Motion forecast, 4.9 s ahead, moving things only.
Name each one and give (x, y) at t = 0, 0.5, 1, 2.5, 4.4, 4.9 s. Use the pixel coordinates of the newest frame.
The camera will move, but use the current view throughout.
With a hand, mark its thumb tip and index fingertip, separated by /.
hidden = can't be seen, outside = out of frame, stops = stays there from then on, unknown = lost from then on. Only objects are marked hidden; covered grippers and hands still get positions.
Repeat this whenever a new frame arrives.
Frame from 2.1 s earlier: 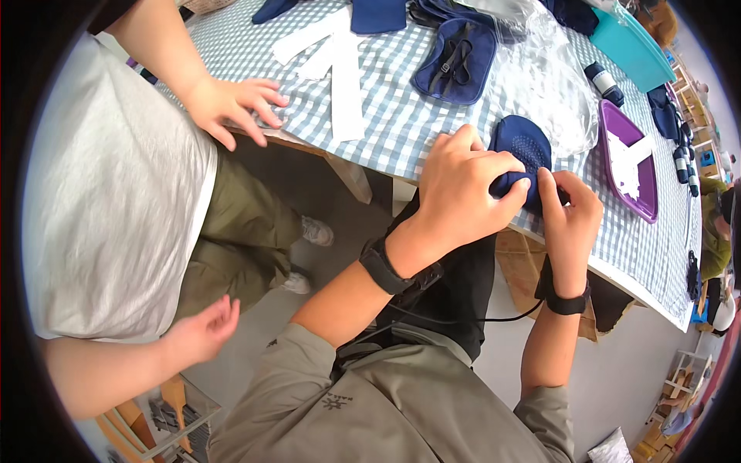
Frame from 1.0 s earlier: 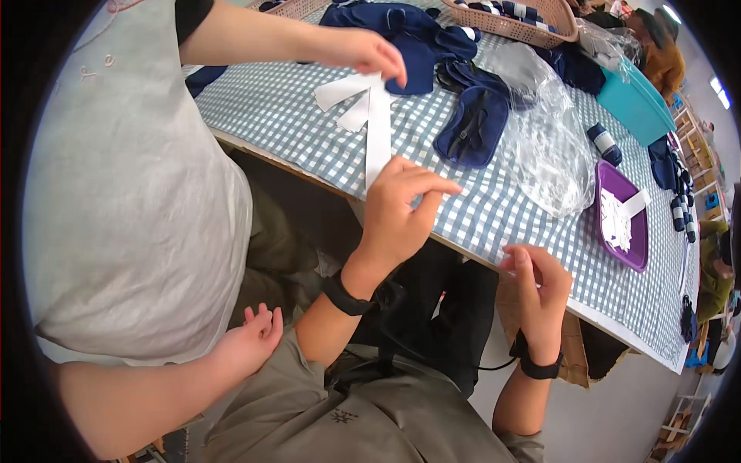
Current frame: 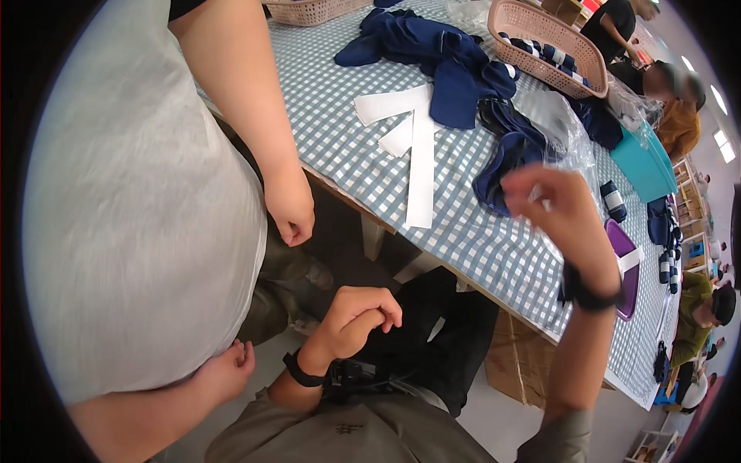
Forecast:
navy sock with grip dots: (454, 95) (458, 89) (501, 108) (529, 364) (538, 273) (538, 273)
left hand: (377, 314)/(393, 322) (358, 317)/(368, 325) (375, 311)/(382, 319) (495, 389)/(526, 367) (512, 258)/(524, 252) (502, 258)/(513, 257)
right hand: (514, 207)/(508, 188) (464, 120)/(460, 112) (526, 102)/(538, 130) (530, 364)/(512, 360) (587, 319)/(591, 314) (513, 459)/outside

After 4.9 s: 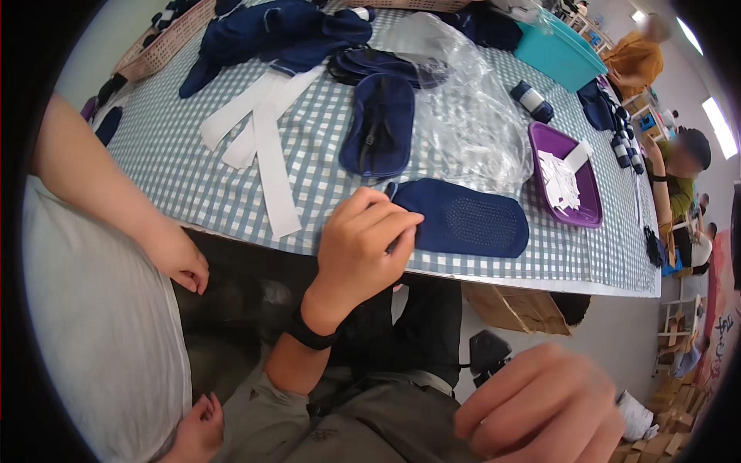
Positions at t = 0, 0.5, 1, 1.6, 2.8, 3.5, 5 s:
navy sock with grip dots: hidden hidden (319, 40) (344, 26) (408, 247) (416, 356) (460, 220)
left hand: (411, 222)/(423, 217) (422, 232)/(434, 226) (428, 234)/(434, 218) (428, 233)/(437, 217) (398, 275)/(402, 238) (370, 349)/(390, 325) (399, 194)/(399, 175)
right hand: outside (384, 12)/(373, 12) (333, 45)/(343, 26) (357, 27)/(370, 23) (458, 235)/(470, 204) (487, 382)/(499, 364) (534, 220)/(535, 224)

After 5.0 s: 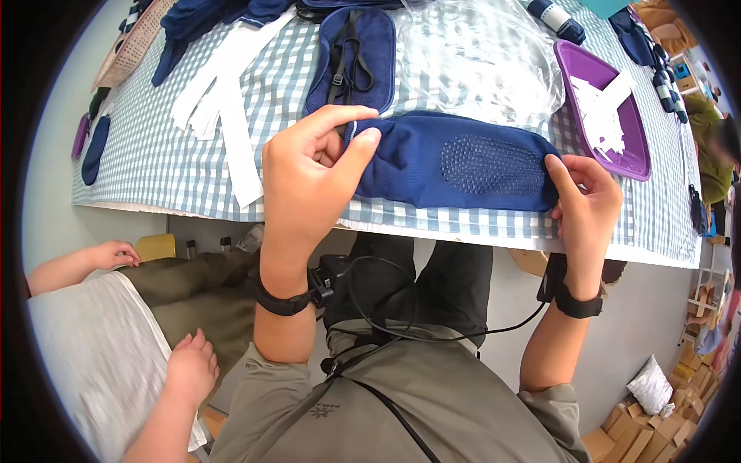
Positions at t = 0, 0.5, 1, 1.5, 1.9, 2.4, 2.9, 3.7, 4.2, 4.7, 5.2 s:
navy eye mask with black straps: (351, 64) (351, 64) (351, 64) (345, 63) (318, 68) (370, 161) (340, 276) (330, 265) (339, 264) (345, 276) (336, 274)
left hand: (367, 141)/(365, 118) (359, 140)/(345, 118) (303, 111)/(298, 98) (320, 114)/(299, 107) (291, 139)/(285, 148) (329, 270)/(321, 267) (333, 301)/(340, 261) (349, 289)/(348, 269) (380, 329)/(363, 273) (331, 292)/(353, 261) (300, 258)/(334, 237)
right hand: (551, 159)/(554, 163) (567, 165)/(574, 158) (560, 174)/(563, 168) (559, 173)/(562, 167) (563, 177)/(566, 170) (370, 252)/(419, 164) (357, 299)/(366, 277) (352, 317)/(353, 281) (352, 306)/(350, 290) (354, 307)/(354, 290) (358, 298)/(358, 289)

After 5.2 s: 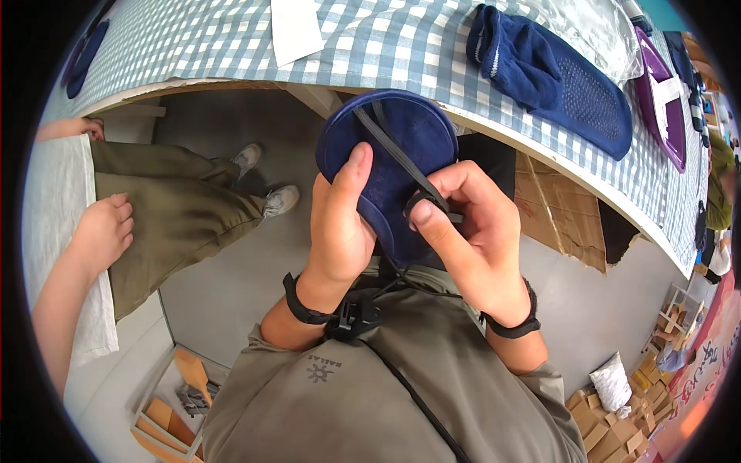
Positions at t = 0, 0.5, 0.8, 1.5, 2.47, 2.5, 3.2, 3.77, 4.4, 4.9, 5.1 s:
navy eye mask with black straps: (391, 176) (372, 162) (355, 161) (333, 162) (363, 159) (361, 158) (393, 163) (335, 177) (488, 271) (507, 273) (500, 261)
left hand: (347, 148)/(393, 130) (306, 130)/(384, 108) (283, 134)/(346, 101) (256, 135)/(300, 99) (295, 124)/(358, 103) (291, 123)/(355, 101) (428, 232)/(434, 176) (376, 195)/(359, 152) (459, 310)/(466, 273) (499, 287)/(476, 289) (504, 294)/(458, 297)
right hand: (419, 211)/(419, 199) (429, 226)/(409, 206) (441, 241)/(416, 207) (454, 284)/(455, 263) (423, 258)/(422, 250) (429, 253)/(428, 240) (461, 254)/(445, 280) (410, 310)/(408, 294) (481, 297)/(475, 282) (503, 270)/(487, 269) (487, 253)/(474, 251)

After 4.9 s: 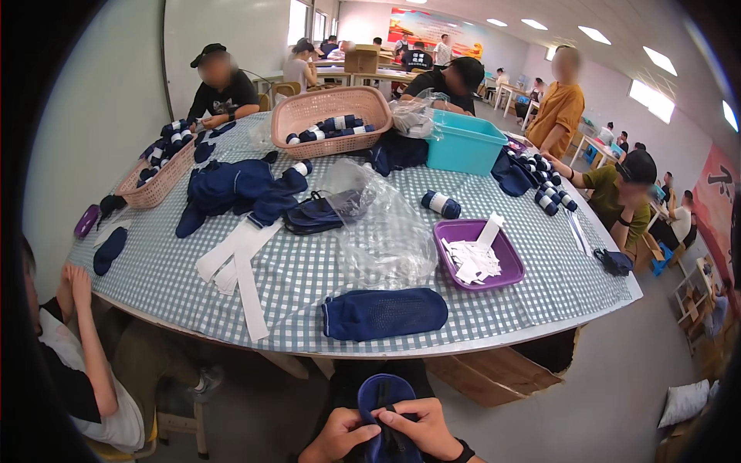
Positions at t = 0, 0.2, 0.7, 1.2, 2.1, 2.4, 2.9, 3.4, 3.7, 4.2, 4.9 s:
navy eye mask with black straps: (388, 417) (386, 414) (380, 412) (373, 414) (371, 411) (381, 423) (352, 382) (364, 384) (362, 382) (364, 379) (367, 375)
left hand: (381, 423)/(378, 432) (384, 424)/(366, 437) (382, 421)/(376, 427) (379, 432)/(382, 412) (386, 425)/(388, 398) (382, 448)/(392, 417) (354, 371)/(341, 353) (359, 373)/(359, 370) (359, 374)/(357, 367) (362, 371)/(359, 361) (367, 371)/(367, 362)
right hand: (381, 414)/(377, 419) (379, 413)/(376, 417) (378, 413)/(368, 408) (367, 417)/(359, 414) (378, 405)/(362, 407) (396, 411)/(389, 424) (387, 439)/(373, 409) (382, 413)/(371, 386) (373, 406)/(370, 386) (388, 405)/(380, 400) (418, 388)/(402, 389)

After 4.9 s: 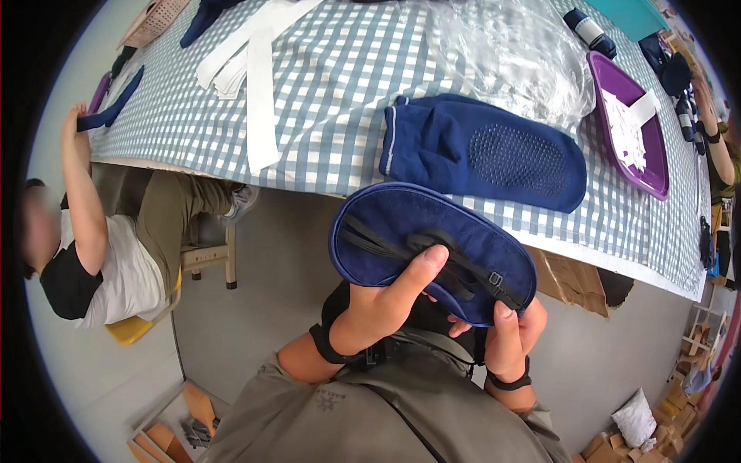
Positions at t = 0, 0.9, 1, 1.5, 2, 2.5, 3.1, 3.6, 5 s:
navy sock with grip dots: (483, 153) (483, 153) (483, 153) (496, 153) (487, 152) (481, 155) (463, 166) (422, 200) (441, 211)
navy eye mask with black straps: (432, 253) (573, 275) (572, 273) (590, 268) (587, 268) (584, 270) (588, 270) (575, 246) (491, 41)
left hand: (436, 253)/(440, 234) (413, 144)/(433, 124) (405, 160)/(425, 139) (400, 145)/(411, 110) (396, 134)/(410, 103) (394, 151)/(393, 116) (377, 165)/(362, 143) (343, 226)/(326, 177) (371, 244)/(358, 204)
right hand: (500, 299)/(474, 284) (615, 316)/(598, 293) (608, 317)/(592, 294) (609, 313)/(597, 292) (605, 311)/(594, 293) (606, 314)/(593, 295) (605, 312)/(595, 293) (610, 299)/(590, 273) (475, 297)/(459, 296)

